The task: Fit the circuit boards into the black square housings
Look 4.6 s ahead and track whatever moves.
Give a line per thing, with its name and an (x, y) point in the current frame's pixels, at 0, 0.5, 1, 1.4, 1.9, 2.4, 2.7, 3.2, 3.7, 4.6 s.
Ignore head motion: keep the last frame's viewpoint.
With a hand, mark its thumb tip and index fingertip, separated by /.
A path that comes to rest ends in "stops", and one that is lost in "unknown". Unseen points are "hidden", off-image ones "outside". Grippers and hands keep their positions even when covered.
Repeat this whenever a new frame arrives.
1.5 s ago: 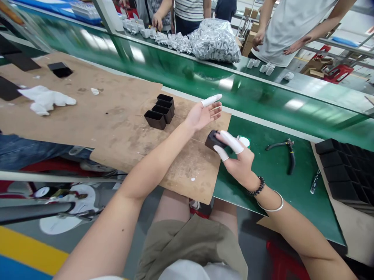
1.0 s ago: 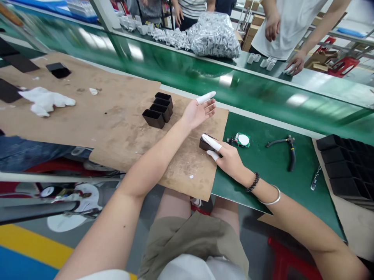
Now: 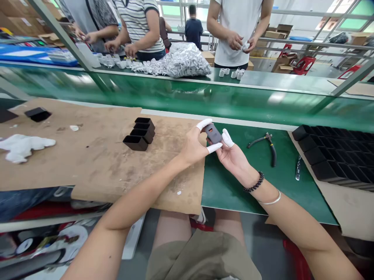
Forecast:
black square housing: (213, 135) (213, 133) (211, 136) (187, 155) (173, 166) (180, 164) (204, 133) (204, 131) (206, 120) (198, 107)
black square housing: (145, 122) (145, 122) (145, 122) (145, 122) (145, 122) (145, 122) (145, 122) (145, 122) (145, 122) (190, 129)
left hand: (221, 145)/(212, 120) (219, 146)/(214, 122) (221, 146)/(221, 128) (189, 126)/(194, 111) (190, 125)/(193, 116) (193, 123)/(196, 117) (205, 127)/(210, 117) (214, 137)/(208, 122) (199, 115)/(204, 124) (198, 134)/(195, 121)
right hand: (222, 134)/(221, 130) (225, 134)/(231, 117) (217, 140)/(216, 133) (198, 156)/(197, 147) (185, 171)/(181, 165) (188, 167)/(188, 160) (216, 129)/(212, 127) (223, 126)/(222, 126) (218, 125)/(223, 115) (225, 152)/(216, 135)

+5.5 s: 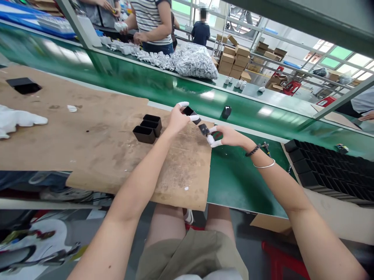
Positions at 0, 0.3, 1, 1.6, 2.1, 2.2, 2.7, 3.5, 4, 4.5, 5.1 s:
black square housing: (189, 114) (203, 127) (229, 140) (230, 142) (230, 143) (230, 144) stops
circuit board with white pad and black cover: (209, 137) (232, 133) (254, 135) (244, 143) (242, 144) (242, 144) (241, 145) stops
left hand: (198, 118)/(190, 105) (209, 133)/(204, 118) (229, 153)/(229, 130) (232, 154)/(237, 133) (233, 155)/(238, 134) (233, 155)/(238, 135) (231, 153)/(239, 135) (230, 152)/(238, 135) (230, 154)/(238, 135) (232, 156)/(238, 135) (231, 159)/(236, 138)
right hand: (211, 145)/(206, 139) (236, 127)/(229, 130) (243, 148)/(251, 132) (235, 161)/(242, 138) (233, 160)/(242, 138) (232, 159)/(241, 139) (231, 160)/(242, 140) (232, 158)/(240, 140) (232, 157)/(241, 141) (232, 159)/(242, 140) (229, 158)/(236, 138)

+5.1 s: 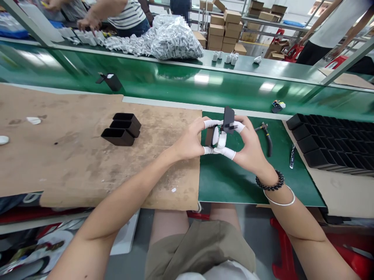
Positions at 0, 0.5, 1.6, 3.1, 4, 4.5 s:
black square housing: (211, 137) (213, 150) (170, 141) (190, 133) stops
left hand: (220, 151)/(223, 124) (207, 167)/(220, 148) (164, 96)/(167, 92) (186, 112)/(194, 116) (179, 113)/(182, 108) (179, 111)/(182, 108)
right hand: (214, 151)/(221, 125) (228, 141)/(228, 131) (175, 137)/(175, 128) (188, 132)/(188, 128) (187, 132)/(188, 127) (187, 136)/(184, 129)

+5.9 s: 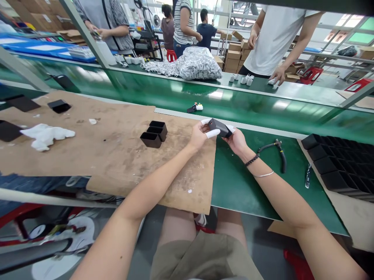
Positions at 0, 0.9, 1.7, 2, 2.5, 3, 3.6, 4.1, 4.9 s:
black square housing: (219, 128) (201, 107) (181, 104) (170, 102) stops
black square housing: (158, 126) (158, 126) (158, 126) (158, 126) (154, 129) (191, 137) (236, 147) (235, 146) (240, 148)
circuit board with white pad and black cover: (197, 107) (197, 107) (183, 106) (194, 93) (216, 143) (217, 150) (245, 132) (247, 137) (241, 140)
stained brown cardboard sheet: (162, 161) (162, 161) (162, 161) (162, 161) (162, 161) (182, 165) (217, 168) stops
left hand: (220, 130)/(214, 121) (204, 123)/(208, 124) (204, 125)/(202, 127) (202, 126)/(205, 121) (168, 125)/(165, 121) (205, 133)/(199, 125) (238, 158)/(236, 137) (237, 151)/(234, 141) (241, 158)/(237, 143)
right hand: (224, 123)/(223, 128) (206, 107)/(206, 102) (177, 106)/(173, 103) (174, 96)/(175, 93) (202, 153)/(205, 145) (217, 163)/(215, 154) (257, 139)/(254, 135) (257, 141)/(255, 139) (249, 149)/(251, 137)

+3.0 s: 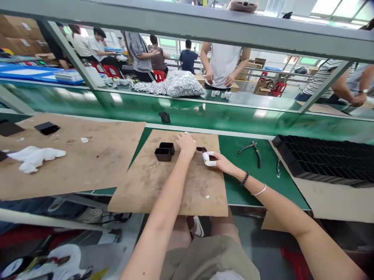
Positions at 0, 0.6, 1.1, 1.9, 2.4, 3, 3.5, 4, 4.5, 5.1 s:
black square housing: (181, 146) (220, 150) (219, 149) (223, 151) stops
circuit board with white pad and black cover: (207, 157) (229, 138) (231, 142) (226, 145) (222, 149) stops
stained brown cardboard sheet: (174, 171) (206, 169) stops
left hand: (193, 141)/(187, 135) (223, 160)/(220, 142) (222, 154)/(218, 146) (224, 159)/(221, 148) (226, 157)/(221, 143) stops
right hand: (205, 165)/(203, 158) (235, 142)/(233, 139) (235, 143)/(234, 142) (229, 150)/(230, 141) (226, 155)/(227, 142) stops

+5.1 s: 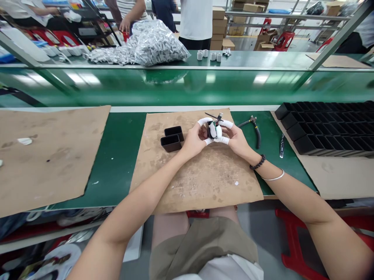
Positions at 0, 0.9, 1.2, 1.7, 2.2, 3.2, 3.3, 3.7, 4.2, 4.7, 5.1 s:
black square housing: (210, 131) (211, 131) (211, 131) (212, 131) (211, 133) (213, 135) (214, 135) (213, 139) (213, 138) (219, 122) (213, 130)
left hand: (216, 140)/(211, 120) (212, 139)/(212, 120) (213, 139)/(212, 120) (213, 139)/(213, 120) (217, 144)/(211, 126) (221, 144)/(209, 128) (220, 146)/(210, 129) (220, 148)/(211, 136) (216, 148)/(208, 136) (197, 133)/(200, 120) (198, 132)/(200, 120)
right hand: (214, 140)/(213, 123) (214, 139)/(214, 122) (214, 141)/(215, 122) (214, 140)/(215, 122) (213, 142)/(218, 118) (220, 134)/(217, 123) (220, 134)/(216, 125) (221, 132)/(218, 129) (211, 141)/(212, 135) (215, 132)/(215, 124) (212, 136)/(210, 127)

